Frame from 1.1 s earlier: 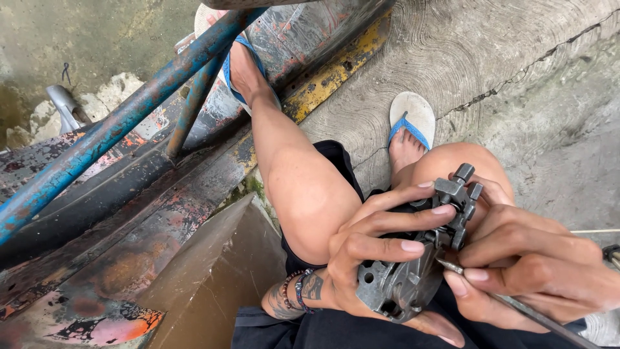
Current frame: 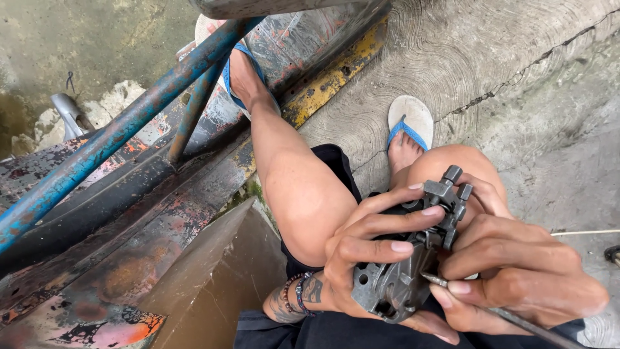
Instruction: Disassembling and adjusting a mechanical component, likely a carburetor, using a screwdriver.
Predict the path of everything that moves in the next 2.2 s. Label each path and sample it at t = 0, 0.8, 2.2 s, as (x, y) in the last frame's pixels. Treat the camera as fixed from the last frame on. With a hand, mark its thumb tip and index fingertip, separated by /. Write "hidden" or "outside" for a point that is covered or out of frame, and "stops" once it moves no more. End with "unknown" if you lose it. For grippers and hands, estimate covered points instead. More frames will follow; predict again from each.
grey metal mechanical component: (407, 264) (404, 265) (420, 284)
metal screwdriver: (506, 314) (505, 315) (570, 282)
left hand: (447, 335)/(404, 247) (441, 324)/(401, 249) outside/(439, 247)
right hand: (443, 308)/(475, 309) (439, 310)/(471, 314) outside/(582, 272)

